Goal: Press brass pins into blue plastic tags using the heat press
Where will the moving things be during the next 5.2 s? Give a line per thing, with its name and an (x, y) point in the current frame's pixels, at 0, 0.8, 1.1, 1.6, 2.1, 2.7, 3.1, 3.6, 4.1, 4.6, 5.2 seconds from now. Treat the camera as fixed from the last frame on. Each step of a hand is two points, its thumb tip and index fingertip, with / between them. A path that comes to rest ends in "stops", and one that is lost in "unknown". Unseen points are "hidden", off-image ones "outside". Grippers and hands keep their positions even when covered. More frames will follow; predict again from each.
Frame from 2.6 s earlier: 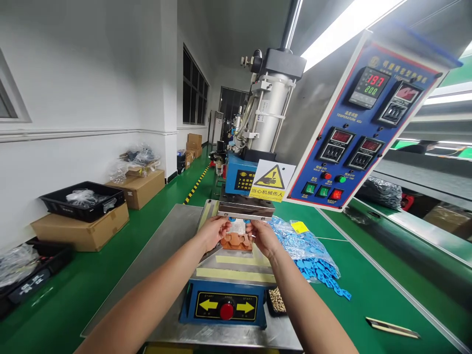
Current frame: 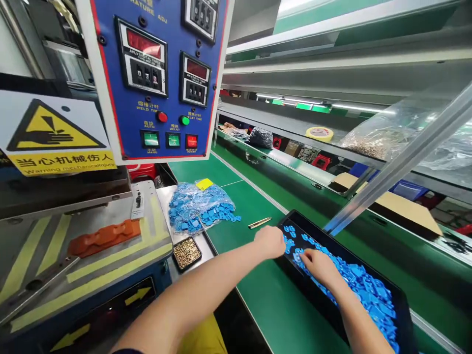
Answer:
blue plastic tag: hidden hidden hidden hidden (232, 232) (204, 281) (74, 263) (93, 231) (92, 231) stops
blue plastic tag: hidden (236, 220) (240, 248) (240, 255) (241, 248) (237, 245) (208, 240) (167, 234) (118, 226) stops
left hand: (279, 245)/(279, 249) (222, 227)/(226, 225) (236, 228)/(236, 228) (236, 224)/(236, 222) (235, 235)/(234, 229) (205, 283)/(210, 275) (68, 269)/(90, 254) (91, 234)/(97, 229) (89, 233)/(98, 230) (90, 233)/(97, 229) (73, 233)/(97, 229)
right hand: (301, 253)/(304, 265) (241, 223)/(238, 219) (251, 247)/(240, 244) (242, 251)/(240, 250) (244, 247)/(241, 241) (238, 249)/(236, 246) (139, 240)/(130, 238) (114, 224)/(107, 225) (116, 228)/(103, 223) (112, 225)/(100, 227) (116, 230)/(102, 227)

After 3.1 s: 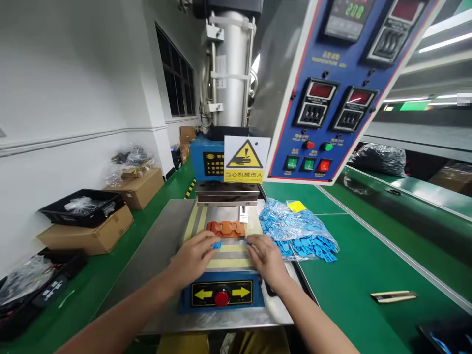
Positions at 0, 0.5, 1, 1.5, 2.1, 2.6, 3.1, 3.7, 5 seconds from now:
blue plastic tag: (217, 245) (220, 225) stops
blue plastic tag: (308, 279) (265, 249) (231, 226) (229, 224) (230, 225) stops
left hand: (216, 248)/(225, 243) (219, 226)/(222, 224) (220, 225)/(223, 225) (220, 225)/(222, 224) (212, 221)/(222, 223) (212, 221)/(221, 220) (214, 226)/(220, 227) (215, 229)/(222, 226) (278, 303)/(284, 299)
right hand: (251, 247)/(245, 242) (233, 224)/(228, 223) (234, 228)/(227, 220) (232, 225)/(225, 223) (233, 230)/(226, 224) (235, 227)/(231, 220) (234, 231)/(227, 227) (238, 228)/(233, 218) (287, 270)/(280, 268)

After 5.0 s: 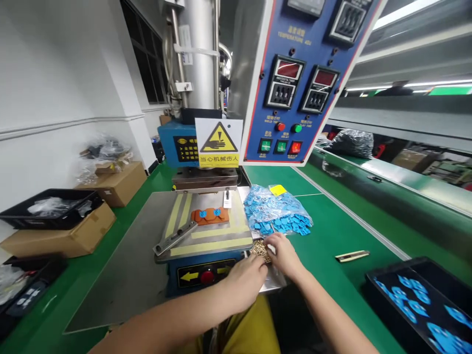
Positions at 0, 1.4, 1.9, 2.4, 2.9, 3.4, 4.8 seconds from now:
small brass pin: hidden hidden hidden (248, 256) (215, 254) (182, 243) hidden
small brass pin: hidden hidden hidden (254, 249) (221, 219) (215, 209) hidden
right hand: (268, 246)/(263, 245) (270, 249)/(265, 249) (274, 257)/(274, 263) (255, 251)/(254, 258) (225, 220)/(224, 223) (218, 209)/(216, 212) (221, 214)/(214, 212)

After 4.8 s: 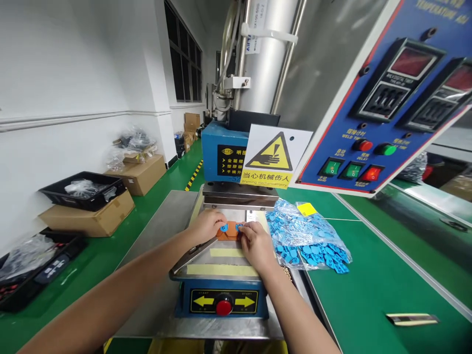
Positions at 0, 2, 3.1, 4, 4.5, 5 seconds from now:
small brass pin: hidden hidden (291, 312) (246, 302) (214, 242) hidden
small brass pin: hidden hidden (298, 280) (278, 262) (239, 220) hidden
left hand: (223, 222)/(226, 227) (288, 285)/(295, 279) (286, 317)/(289, 313) (239, 304)/(244, 304) (208, 244)/(215, 249) (217, 230)/(221, 235)
right hand: (245, 233)/(236, 229) (295, 287)/(284, 277) (297, 283)/(301, 290) (284, 267)/(280, 263) (241, 220)/(238, 224) (241, 223)/(234, 225)

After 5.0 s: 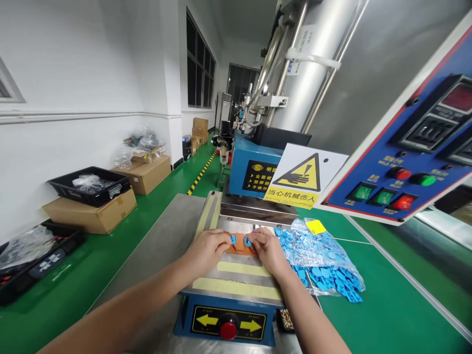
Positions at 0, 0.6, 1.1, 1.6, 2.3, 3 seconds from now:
left hand: (227, 242)/(231, 249) (231, 237)/(234, 244) (232, 238)/(238, 241) (230, 239)/(236, 244) (225, 239)/(236, 239) (230, 239)/(236, 239)
right hand: (251, 236)/(243, 238) (255, 239)/(244, 235) (257, 241)/(244, 234) stops

